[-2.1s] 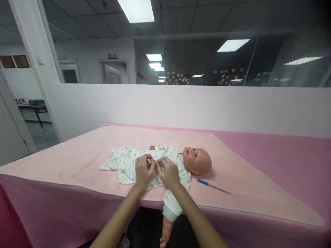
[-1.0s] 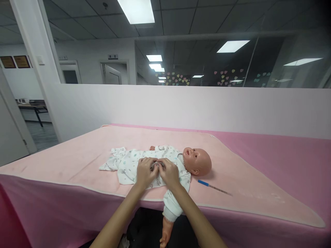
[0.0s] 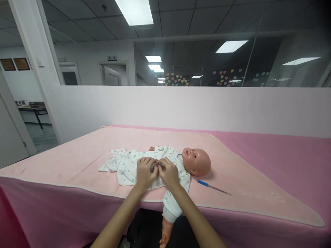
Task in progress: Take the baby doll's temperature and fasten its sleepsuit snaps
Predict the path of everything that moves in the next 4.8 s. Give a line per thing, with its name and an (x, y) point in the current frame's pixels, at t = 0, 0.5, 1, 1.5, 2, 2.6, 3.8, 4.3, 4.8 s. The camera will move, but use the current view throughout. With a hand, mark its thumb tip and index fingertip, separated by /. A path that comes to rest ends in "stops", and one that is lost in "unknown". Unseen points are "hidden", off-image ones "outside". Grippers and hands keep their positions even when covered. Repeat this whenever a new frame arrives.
left hand: (156, 165)/(158, 164) (155, 165)/(159, 164) (155, 164)/(157, 164) (156, 165)/(158, 164) (155, 165)/(157, 165) (156, 165)/(157, 165) (155, 165)/(157, 163) (156, 166)/(156, 166) (154, 168)/(153, 168)

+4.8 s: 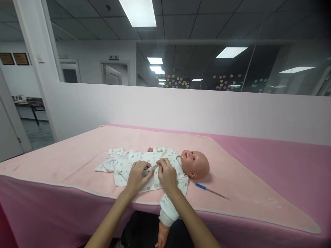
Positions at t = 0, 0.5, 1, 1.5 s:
left hand: (152, 170)/(151, 170) (151, 170)/(150, 170) (151, 172)/(150, 170) (146, 166)/(147, 165)
right hand: (162, 166)/(155, 163) (155, 167)/(152, 167) (155, 166)/(153, 167) (157, 165)/(155, 165)

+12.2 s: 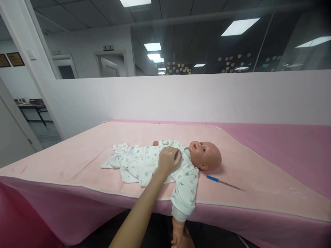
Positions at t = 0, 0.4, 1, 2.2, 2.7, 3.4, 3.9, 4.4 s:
thermometer with blue cap: (225, 183) (225, 183) (230, 182) (176, 126) (242, 94) (216, 198) (221, 189) (209, 185)
right hand: (180, 243)/(181, 233) (228, 210)/(224, 198) (236, 180)/(236, 181) (182, 101)/(175, 121) (203, 103)/(194, 120) (202, 187)/(210, 196) (224, 188)/(219, 182) (211, 177)/(207, 171)

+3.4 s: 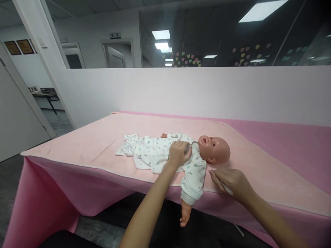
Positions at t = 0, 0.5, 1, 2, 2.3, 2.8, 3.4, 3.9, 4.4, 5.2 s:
thermometer with blue cap: (223, 185) (227, 179) (217, 174) (223, 173) stops
left hand: (191, 148)/(190, 147) (189, 149)/(190, 148) (189, 148)/(191, 148) (188, 146)/(189, 145) (186, 145)/(187, 144) (182, 149)/(183, 148) (178, 147)/(180, 148) (174, 149)/(177, 150) (177, 151)/(180, 151) (178, 150)/(179, 148)
right hand: (211, 174)/(217, 183) (230, 178)/(225, 172) (220, 167)/(216, 162) (193, 146)/(186, 143) (193, 147)/(186, 142) (195, 148)/(188, 145) (190, 146)/(185, 146) (186, 148)/(182, 145) (182, 151)/(180, 151) (182, 150)/(180, 149)

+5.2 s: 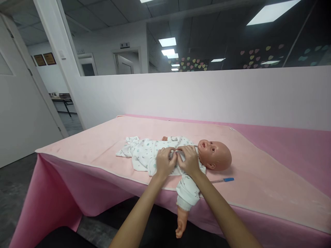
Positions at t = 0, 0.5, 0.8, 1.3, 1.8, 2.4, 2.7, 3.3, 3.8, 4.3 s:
left hand: (175, 153)/(176, 152) (174, 151)/(176, 149) (174, 151)/(176, 148) (176, 151)/(177, 151) (170, 152)/(170, 153) (162, 156)/(164, 159) (163, 157)/(165, 159) (163, 157)/(165, 156) stops

